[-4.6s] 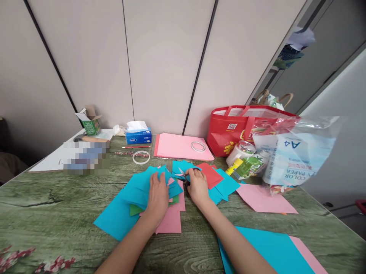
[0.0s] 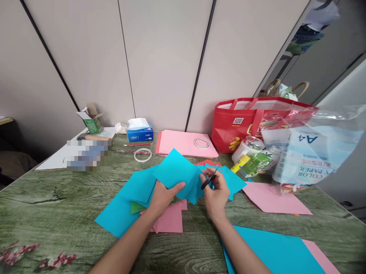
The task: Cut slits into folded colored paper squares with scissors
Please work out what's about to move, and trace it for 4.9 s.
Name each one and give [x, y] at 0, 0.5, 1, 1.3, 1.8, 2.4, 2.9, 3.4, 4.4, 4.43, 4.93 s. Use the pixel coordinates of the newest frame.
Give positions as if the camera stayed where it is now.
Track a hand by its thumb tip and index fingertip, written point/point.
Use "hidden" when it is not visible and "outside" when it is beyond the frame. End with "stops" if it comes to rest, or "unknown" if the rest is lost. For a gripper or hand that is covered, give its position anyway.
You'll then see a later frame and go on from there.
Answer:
black-handled scissors: [209, 180] [194, 193] [174, 202] [177, 199] [177, 198] [178, 198] stops
creased blue paper sheet: [177, 175] [163, 163] [156, 162] [162, 166] [161, 167] [162, 167] [162, 167] [163, 167] [164, 168] stops
left hand: [185, 183]/[180, 184] [165, 169]/[167, 174] [162, 170]/[166, 178] [170, 172]/[172, 182] [168, 174]/[173, 185] [168, 175]/[173, 189] [168, 173]/[173, 189] [169, 176]/[172, 191] [169, 175]/[173, 193] [169, 175]/[172, 192] [170, 177]/[172, 186]
right hand: [202, 176]/[208, 169] [183, 195]/[186, 181] [168, 216]/[167, 202] [171, 209]/[169, 201] [172, 211]/[170, 201] [171, 212]/[170, 200] [171, 206]/[169, 200] [171, 209]/[169, 199] [172, 206]/[171, 201] [172, 206]/[171, 201] [173, 208]/[171, 196]

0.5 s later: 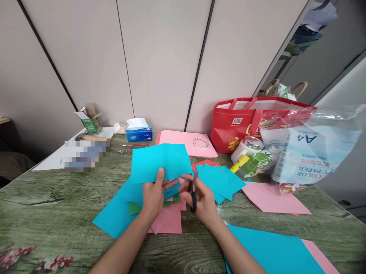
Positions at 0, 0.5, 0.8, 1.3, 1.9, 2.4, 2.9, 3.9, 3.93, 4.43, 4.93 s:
black-handled scissors: [193, 193] [173, 203] [176, 199] [176, 199] [177, 198] stops
left hand: [164, 169]/[166, 174] [160, 170]/[165, 179] [169, 173]/[171, 182] [167, 175]/[172, 186] [167, 175]/[172, 190] [167, 174]/[172, 189] [168, 176]/[171, 192] [168, 176]/[171, 193] [168, 176]/[171, 193] [169, 178]/[171, 186] [169, 177]/[169, 182]
right hand: [182, 196]/[185, 181] [167, 217]/[166, 203] [170, 210]/[168, 201] [171, 212]/[168, 201] [170, 213]/[169, 200] [170, 206]/[167, 201] [170, 210]/[168, 200] [171, 206]/[170, 202] [171, 206]/[170, 202] [171, 209]/[170, 197] [173, 205]/[171, 199]

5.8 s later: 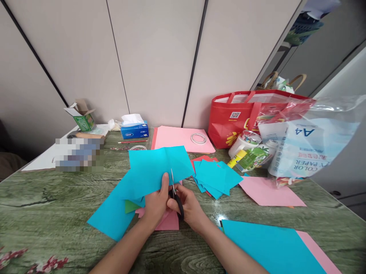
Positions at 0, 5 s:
right hand: [166, 207]/[167, 196] [171, 203]/[176, 199]

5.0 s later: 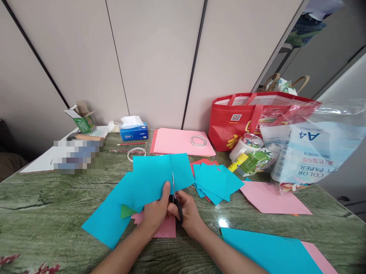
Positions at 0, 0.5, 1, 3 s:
black-handled scissors: [175, 198] [176, 198] [176, 198] [170, 205]
creased blue paper sheet: [163, 176] [163, 176] [163, 175] [144, 174]
left hand: [165, 185]/[163, 183] [167, 185]/[167, 185] [167, 186]/[166, 182] [153, 176]/[151, 195]
right hand: [167, 210]/[173, 205] [167, 209]/[172, 205] [167, 209]/[172, 203] [169, 223]/[162, 212]

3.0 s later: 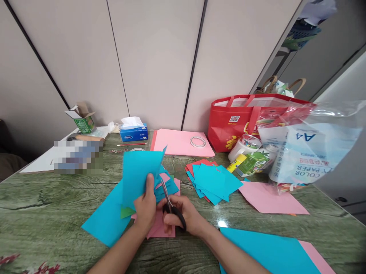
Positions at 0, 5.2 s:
left hand: [153, 176]/[151, 195] [159, 177]/[164, 187]
right hand: [169, 222]/[161, 212] [167, 217]/[162, 201]

